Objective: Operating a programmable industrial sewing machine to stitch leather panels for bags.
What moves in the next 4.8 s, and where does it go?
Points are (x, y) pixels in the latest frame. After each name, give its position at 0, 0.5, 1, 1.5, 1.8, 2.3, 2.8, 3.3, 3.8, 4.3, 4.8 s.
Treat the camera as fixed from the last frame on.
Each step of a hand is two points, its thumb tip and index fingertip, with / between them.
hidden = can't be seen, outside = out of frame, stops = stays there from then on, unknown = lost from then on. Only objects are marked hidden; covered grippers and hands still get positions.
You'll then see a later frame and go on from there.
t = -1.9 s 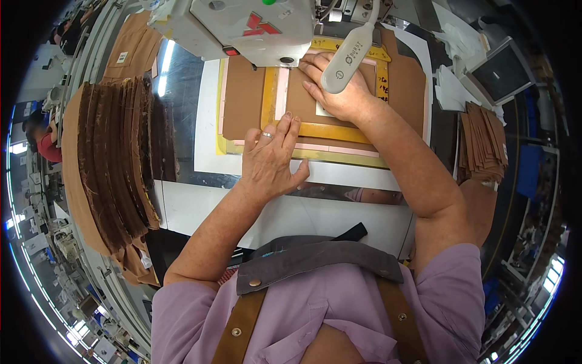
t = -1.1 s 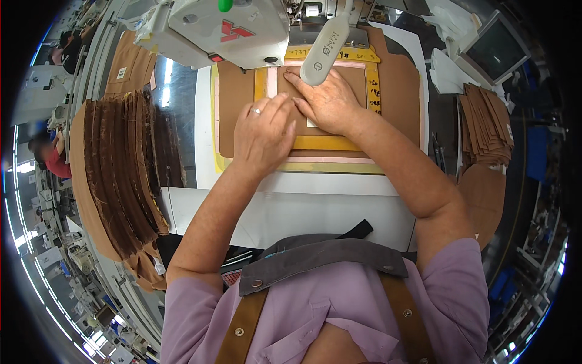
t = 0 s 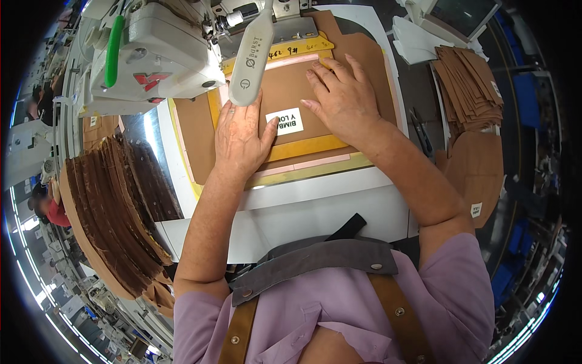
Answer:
brown bag panel with labelled pocket: (282, 109) (281, 110) (279, 112) (276, 112) (275, 112) (275, 113) (276, 111) (265, 113) (243, 119) (226, 123) (210, 129)
yellow-framed sewing template: (280, 105) (279, 105) (277, 108) (274, 107) (274, 107) (274, 109) (275, 107) (263, 109) (242, 114) (222, 120) (207, 126)
left hand: (273, 120)/(258, 88) (281, 117)/(268, 82) (278, 115)/(266, 81) (264, 114)/(246, 87) (261, 115)/(240, 88) (260, 114)/(239, 87) (259, 114)/(246, 89) (242, 118)/(230, 93) (219, 125)/(209, 102) (202, 131)/(190, 109) (189, 136)/(179, 114)
right hand: (306, 100)/(311, 73) (299, 105)/(303, 74) (280, 106)/(273, 79) (272, 109)/(266, 82) (272, 109)/(263, 81) (269, 109)/(267, 83) (268, 111)/(264, 81) (261, 114)/(257, 82) (256, 115)/(255, 82) (242, 119)/(241, 87) (234, 120)/(232, 95)

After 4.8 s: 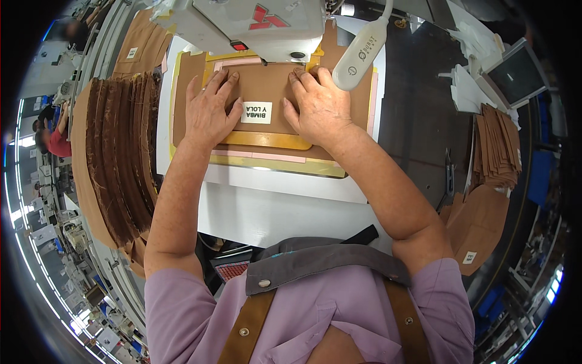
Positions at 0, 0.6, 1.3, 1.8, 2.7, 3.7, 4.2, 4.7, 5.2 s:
brown bag panel with labelled pocket: (262, 100) (252, 95) (250, 89) (246, 89) (231, 91) (236, 102) (245, 99) (250, 91) (253, 77)
yellow-framed sewing template: (260, 96) (237, 85) (234, 72) (229, 73) (205, 81) (226, 99) (236, 96) (243, 88) (245, 72)
left hand: (236, 99)/(233, 75) (294, 81)/(300, 71) (292, 83)/(301, 69) (292, 85)/(300, 76) (291, 87)/(300, 69) (296, 105)/(302, 84) (295, 105)/(301, 83) (295, 106)/(302, 77) (294, 93)/(299, 81)
right hand: (290, 100)/(296, 76) (321, 87)/(321, 71) (331, 55)/(346, 48) (337, 52)/(348, 52) (334, 81)/(335, 63) (305, 147)/(302, 134) (303, 149)/(301, 134) (304, 143)/(301, 128) (304, 128)/(302, 108)

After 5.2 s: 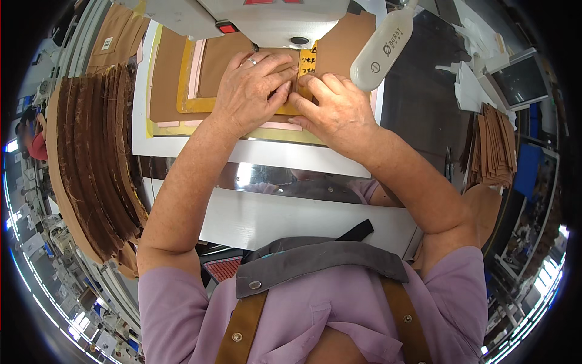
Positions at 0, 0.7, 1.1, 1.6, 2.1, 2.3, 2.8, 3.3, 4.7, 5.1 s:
brown bag panel with labelled pocket: (250, 68) (252, 39) (255, 35) (286, 49) (378, 83) (378, 83) (369, 46) (361, 97) (447, 221) (446, 219)
yellow-framed sewing template: (247, 66) (250, 40) (250, 35) (257, 33) (348, 37) stops
left hand: (286, 83)/(293, 68) (280, 78)/(287, 58) (280, 73)/(281, 50) (238, 116)/(229, 92) (196, 180)/(187, 162) (197, 150)/(188, 130) (243, 64)/(226, 50) (234, 93)/(220, 109) (378, 238)/(377, 230) (315, 191)/(313, 184)
right hand: (297, 122)/(297, 100) (311, 77)/(311, 63) (314, 69)/(314, 56) (313, 76)/(314, 56) (369, 74)/(387, 53) (391, 74)/(411, 58) (403, 83)/(413, 71) (423, 109)/(424, 107) (500, 252)/(503, 249) (475, 249)/(480, 248)

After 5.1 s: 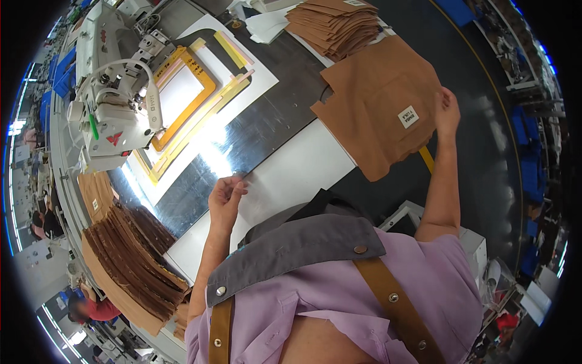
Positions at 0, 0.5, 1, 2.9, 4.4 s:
brown bag panel with labelled pocket: (384, 105) (383, 84) stops
white backing sheet: hidden (263, 28) (267, 29) (171, 110) (171, 110)
left hand: (241, 184)/(240, 181) (211, 209)/(211, 207) (204, 210)/(206, 209) (209, 152)/(182, 138) (211, 139)/(184, 131)
right hand: (435, 93)/(440, 87) (266, 30)/(264, 25) (269, 21)/(266, 19) (224, 132)/(217, 102) (219, 120)/(224, 93)

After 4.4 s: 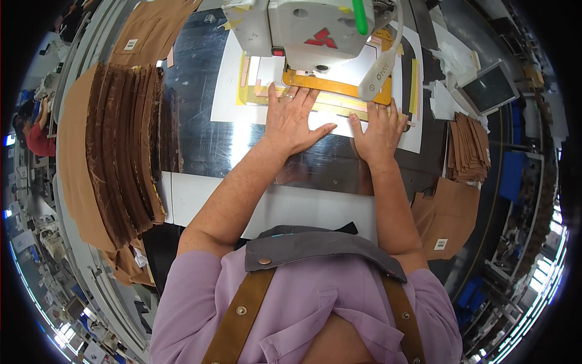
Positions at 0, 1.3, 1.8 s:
left hand: (333, 126)/(312, 87) (326, 118)/(310, 89) (191, 101)/(178, 92)
right hand: (349, 117)/(371, 101) (342, 80)/(346, 66) (373, 163)/(375, 145)

